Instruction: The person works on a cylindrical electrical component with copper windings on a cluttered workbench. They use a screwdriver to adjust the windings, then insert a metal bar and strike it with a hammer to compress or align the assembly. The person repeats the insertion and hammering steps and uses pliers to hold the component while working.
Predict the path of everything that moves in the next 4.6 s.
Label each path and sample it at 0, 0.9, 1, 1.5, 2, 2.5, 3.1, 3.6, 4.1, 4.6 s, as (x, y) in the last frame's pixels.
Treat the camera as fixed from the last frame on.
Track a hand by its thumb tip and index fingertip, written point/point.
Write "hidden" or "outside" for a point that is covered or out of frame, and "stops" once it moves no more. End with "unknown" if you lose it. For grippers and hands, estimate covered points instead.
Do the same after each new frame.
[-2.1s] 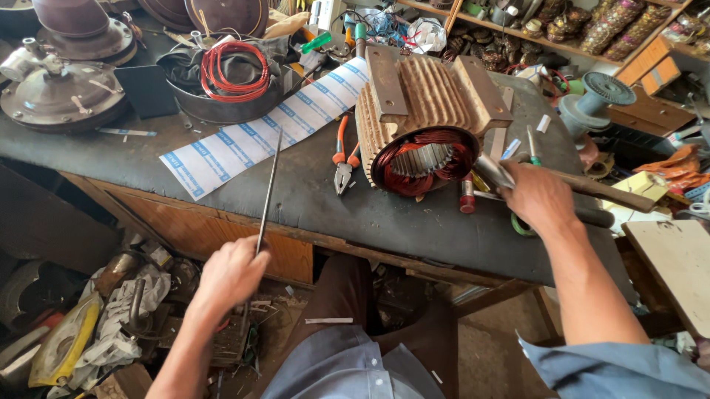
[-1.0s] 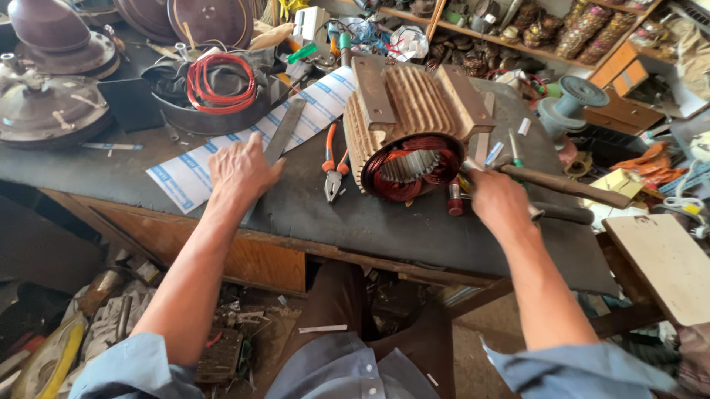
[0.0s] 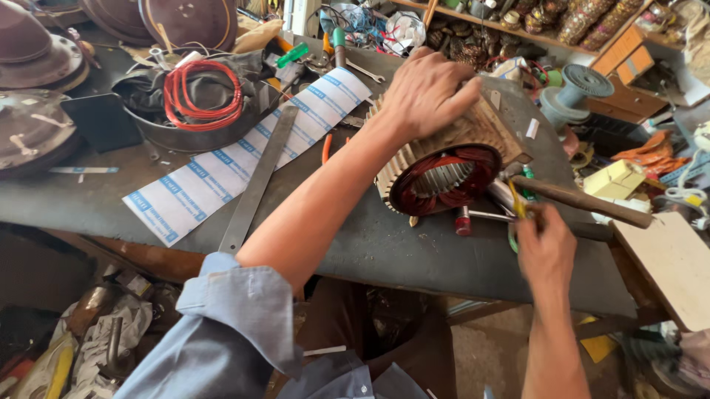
small yellow screwdriver: (518, 204) (472, 215) (470, 216) (468, 214) (463, 207) (460, 199) (459, 204) (456, 202) (461, 210) (456, 206)
right hand: (525, 215)/(527, 206) (473, 223)/(473, 204) (472, 222)/(472, 203) (471, 220)/(470, 203) (464, 218)/(465, 198) (459, 214)/(460, 195) (456, 212)/(468, 206) (455, 212)/(467, 206) (458, 219)/(468, 213) (455, 219)/(465, 211)

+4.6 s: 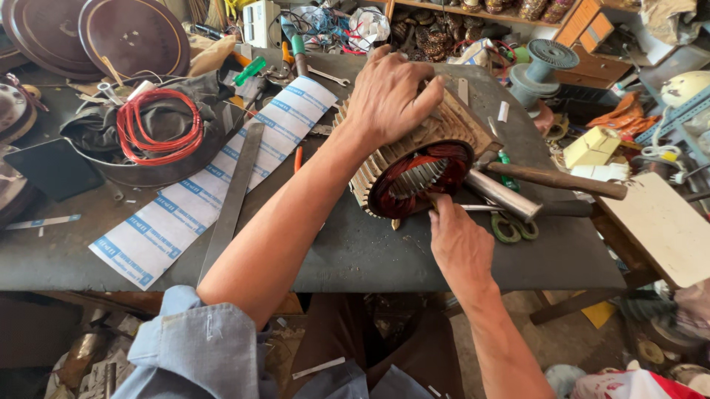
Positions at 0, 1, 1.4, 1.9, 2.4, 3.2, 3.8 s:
finned motor stator with copper windings: (414, 146) (411, 145) (411, 147) (412, 148) (406, 141) (403, 147) (388, 154)
small yellow screwdriver: (433, 202) (436, 209) (420, 213) (415, 207) (411, 202) (451, 237) (456, 237)
left hand: (443, 81)/(427, 81) (439, 82)/(422, 81) (434, 83)/(420, 81) (439, 84)/(425, 83) (429, 84)/(422, 78) (421, 89)/(409, 90) (453, 86)/(416, 113)
right hand: (433, 215)/(442, 205) (433, 215)/(443, 206) (417, 218)/(425, 209) (410, 216)/(425, 201) (407, 213)/(425, 197) (444, 244)/(452, 231) (450, 235)/(461, 224)

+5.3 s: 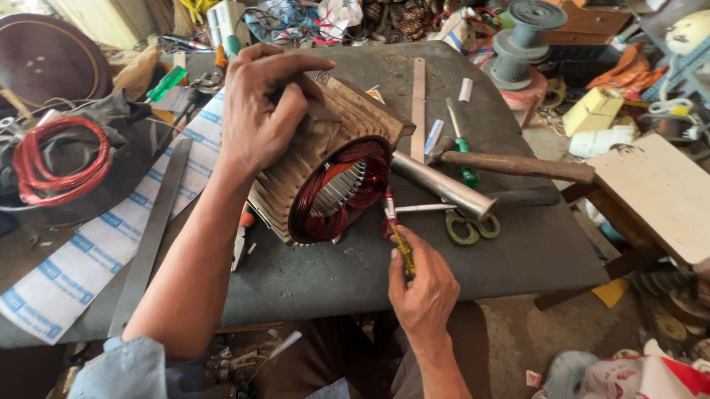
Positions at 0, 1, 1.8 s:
small yellow screwdriver: (404, 253) (393, 197) (399, 203)
left hand: (295, 92)/(326, 63) (133, 156)/(118, 126) (124, 177)/(124, 126)
right hand: (398, 249)/(402, 226) (406, 205)/(406, 182) (407, 208)/(424, 182)

